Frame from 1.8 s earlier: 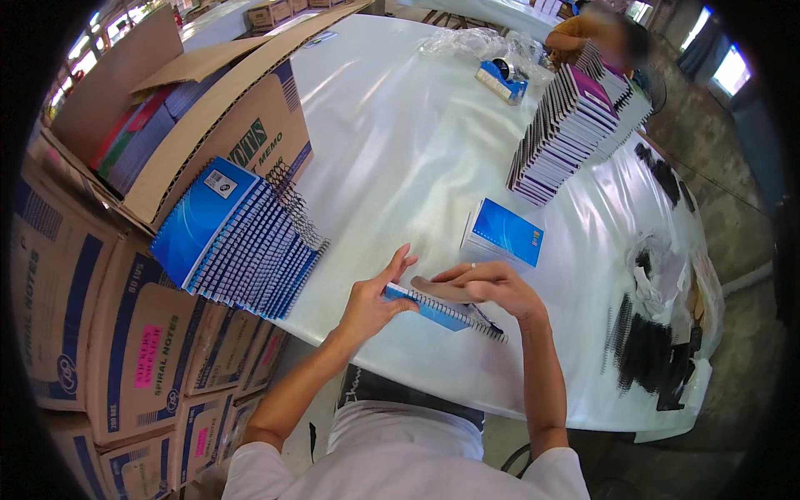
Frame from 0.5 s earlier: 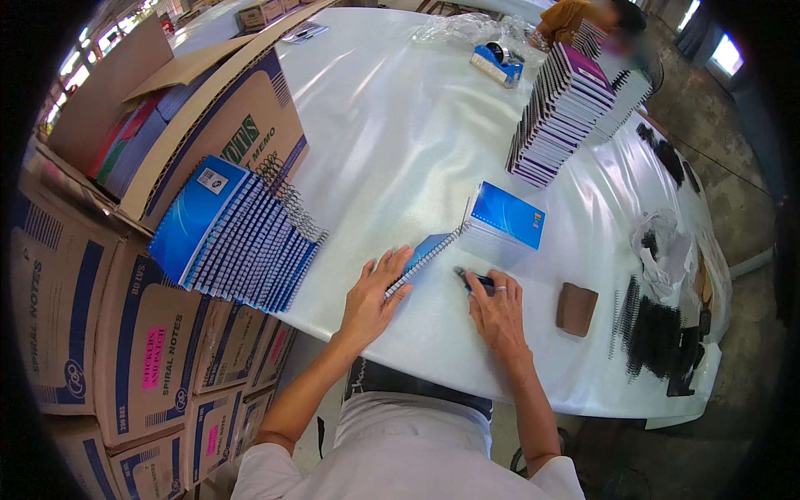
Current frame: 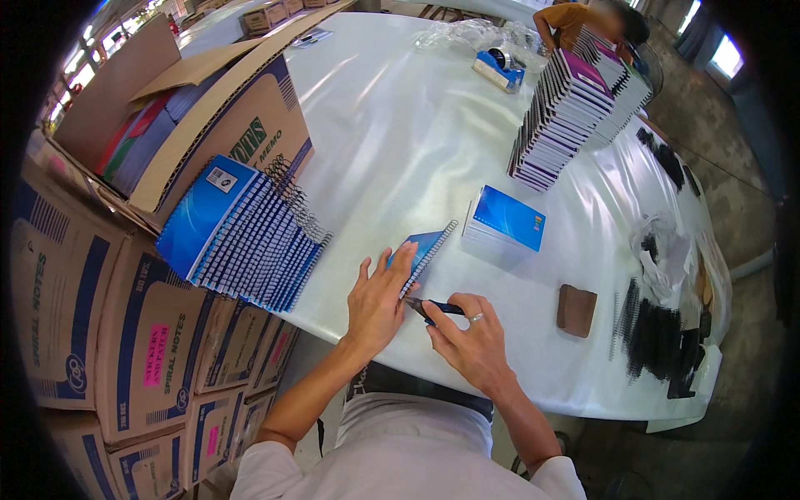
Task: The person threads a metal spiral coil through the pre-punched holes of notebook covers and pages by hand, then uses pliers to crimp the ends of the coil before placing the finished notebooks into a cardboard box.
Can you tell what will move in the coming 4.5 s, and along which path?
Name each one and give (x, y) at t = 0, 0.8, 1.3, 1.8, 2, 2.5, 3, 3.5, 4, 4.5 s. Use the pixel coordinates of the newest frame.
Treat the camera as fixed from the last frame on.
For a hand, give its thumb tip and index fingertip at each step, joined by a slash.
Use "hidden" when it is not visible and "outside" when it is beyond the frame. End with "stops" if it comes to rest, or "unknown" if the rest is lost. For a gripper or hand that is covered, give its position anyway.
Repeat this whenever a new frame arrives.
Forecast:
blue spiral notebook: (419, 256) (216, 190) (204, 207) stops
blue spiral notebook: (509, 217) (509, 217) (508, 216) (480, 251) (462, 268) (438, 312) (440, 316) (428, 318) stops
blue-handled pliers: (428, 307) (472, 291) (488, 296) stops
black spiral coil: hidden hidden hidden hidden hidden hidden (628, 302) (492, 355) (501, 318) (503, 327)
left hand: (409, 285)/(414, 243) (224, 255)/(211, 188) (222, 357)/(189, 250) (443, 271)/(420, 238) (462, 270)/(463, 261) (455, 324)/(473, 282) (456, 327)/(471, 294) (454, 328)/(473, 293) (454, 330)/(470, 289) (451, 330)/(474, 296)
right hand: (433, 329)/(426, 306) (478, 293)/(475, 279) (531, 224)/(538, 235) (496, 271)/(498, 262) (464, 304)/(468, 292) (619, 301)/(628, 302) (632, 300)/(634, 293) (468, 355)/(465, 315) (472, 327)/(468, 313) (475, 334)/(478, 318)

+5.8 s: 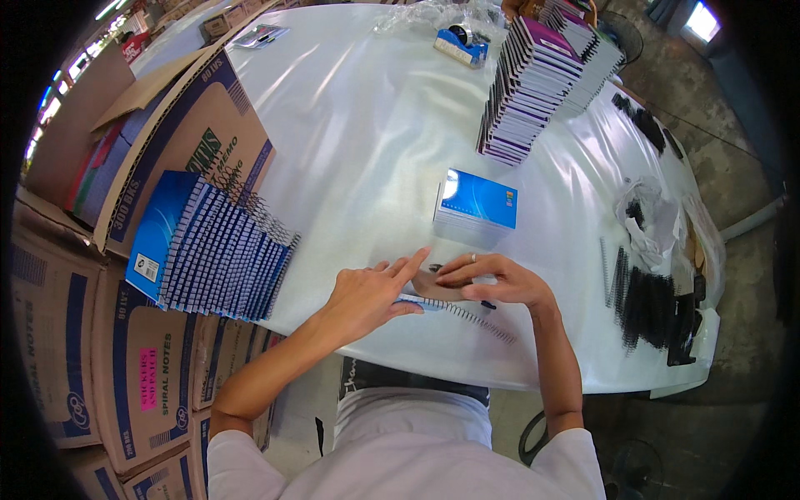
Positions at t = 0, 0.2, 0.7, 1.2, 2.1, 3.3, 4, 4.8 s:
blue spiral notebook: (394, 302) (388, 301) (396, 294) (388, 290) (403, 289) (391, 249) (379, 249) (187, 232)
blue-handled pliers: (465, 284) (465, 284) (465, 284) (465, 284) (465, 284) (464, 266) (405, 316) (465, 281)
brown rubbing pad: (440, 286) (434, 286) (428, 282) (411, 282) (398, 269) (556, 285) stops
black spiral coil: (462, 314) (460, 313) (445, 298) (429, 298) (419, 291) (402, 256) (394, 250) (217, 232)
left hand: (417, 314)/(424, 246) (417, 314)/(423, 244) (405, 306)/(402, 232) (401, 299)/(359, 222) (391, 297)/(360, 226) (390, 286)/(385, 245) (376, 284)/(375, 237) (161, 290)/(158, 207)
right hand: (466, 300)/(445, 286) (460, 300)/(440, 285) (454, 288)/(432, 280) (441, 285)/(421, 275) (415, 274)/(409, 267) (460, 291)/(457, 265) (411, 323)/(396, 306) (259, 223)/(247, 159)

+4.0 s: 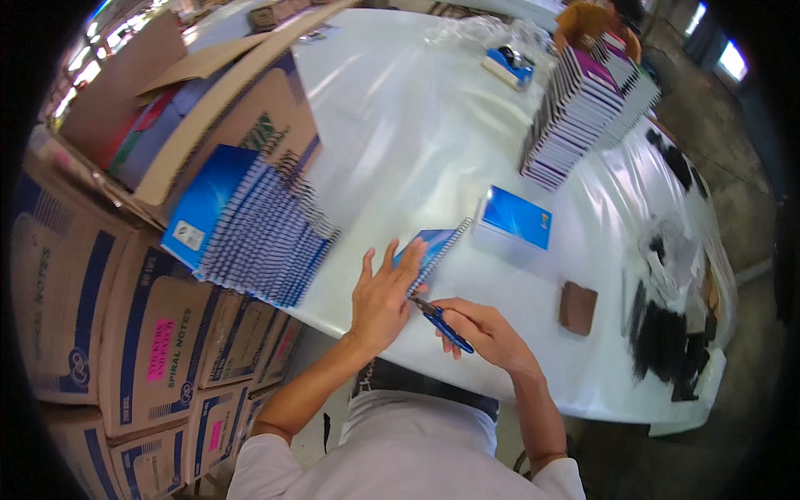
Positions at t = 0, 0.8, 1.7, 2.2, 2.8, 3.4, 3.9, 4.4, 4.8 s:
blue spiral notebook: (426, 254) (262, 201) (206, 202) (212, 194) stops
blue spiral notebook: (516, 216) (516, 216) (516, 216) (516, 216) (521, 222) (496, 262) (441, 303) (449, 303) (443, 306)
blue-handled pliers: (440, 321) (502, 293) stops
black spiral coil: (438, 257) (288, 208) (246, 195) hidden hidden hidden hidden hidden hidden
black spiral coil: (626, 305) (626, 305) (626, 305) (626, 305) (626, 305) (626, 305) (626, 305) (627, 294) (628, 287)
left hand: (414, 287)/(423, 242) (217, 254)/(227, 173) (240, 271)/(228, 229) (207, 315)/(199, 291) (427, 279)/(445, 248) (442, 264)/(417, 212) (440, 313)/(461, 278) (456, 313)/(465, 278) (446, 319)/(457, 292)
right hand: (445, 329)/(432, 311) (331, 207)/(328, 144) (316, 196)/(263, 174) (536, 190)/(555, 184) (535, 231)/(544, 238) (504, 273)/(517, 259) (469, 315)/(503, 277) (612, 277)/(622, 268) (628, 282)/(630, 281)

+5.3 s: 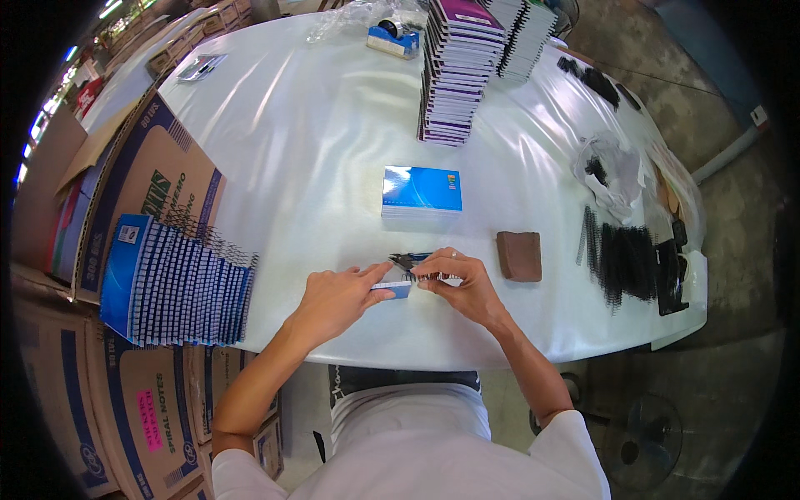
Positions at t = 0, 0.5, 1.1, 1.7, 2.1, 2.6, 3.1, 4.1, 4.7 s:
blue spiral notebook: (375, 291) (374, 291) (371, 294) (366, 299) (361, 297) (353, 296) (350, 284) (366, 276) (362, 272)
brown rubbing pad: (519, 256) (519, 256) (519, 256) (426, 286) (413, 286) (394, 282) (389, 263) (370, 261) (481, 244)
black spiral coil: (444, 276) (442, 278) (439, 290) (437, 298) (426, 301) (419, 306) (406, 288) (380, 276) (365, 250)
left hand: (389, 295)/(387, 264) (390, 292)/(387, 262) (392, 301)/(390, 275) (385, 305)/(386, 250) (384, 308)/(384, 245) (376, 310)/(367, 237) (373, 297)/(366, 228) (365, 280)/(324, 218) (351, 269)/(353, 252)
right hand: (422, 286)/(414, 271) (428, 287)/(419, 278) (437, 303)/(426, 292) (448, 285)/(423, 267) (436, 286)/(398, 269) (410, 296)/(383, 277) (394, 276)/(382, 259) (389, 260)/(369, 252) (486, 257)/(480, 232)

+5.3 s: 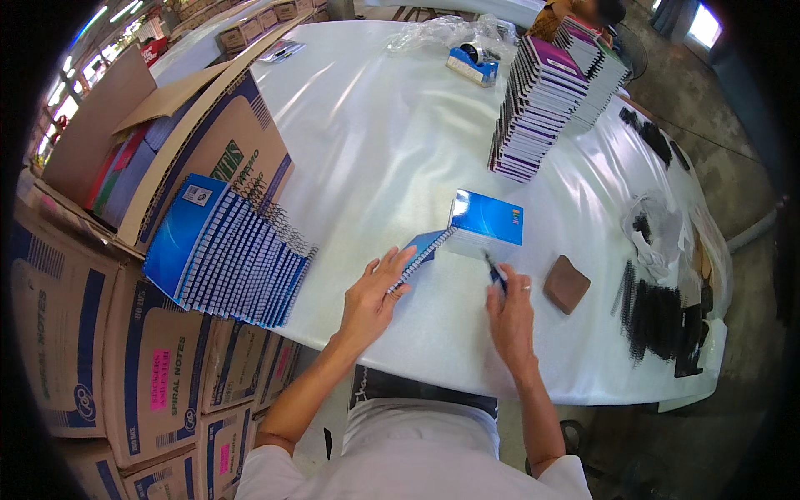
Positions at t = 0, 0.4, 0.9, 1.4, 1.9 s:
blue spiral notebook: (419, 254) (415, 262) (401, 251) (190, 221) (174, 229)
blue-handled pliers: (496, 274) (424, 308) (410, 325) (470, 297) (493, 300)
black spiral coil: (420, 260) (424, 261) (422, 255) (199, 229) (197, 241)
left hand: (408, 284)/(407, 248) (407, 287)/(404, 249) (377, 288)/(399, 243) (185, 277)/(163, 235) (347, 385)/(328, 306)
right hand: (481, 297)/(494, 267) (426, 329)/(428, 294) (427, 329)/(415, 312) (486, 300)/(493, 275) (508, 189)/(506, 182)

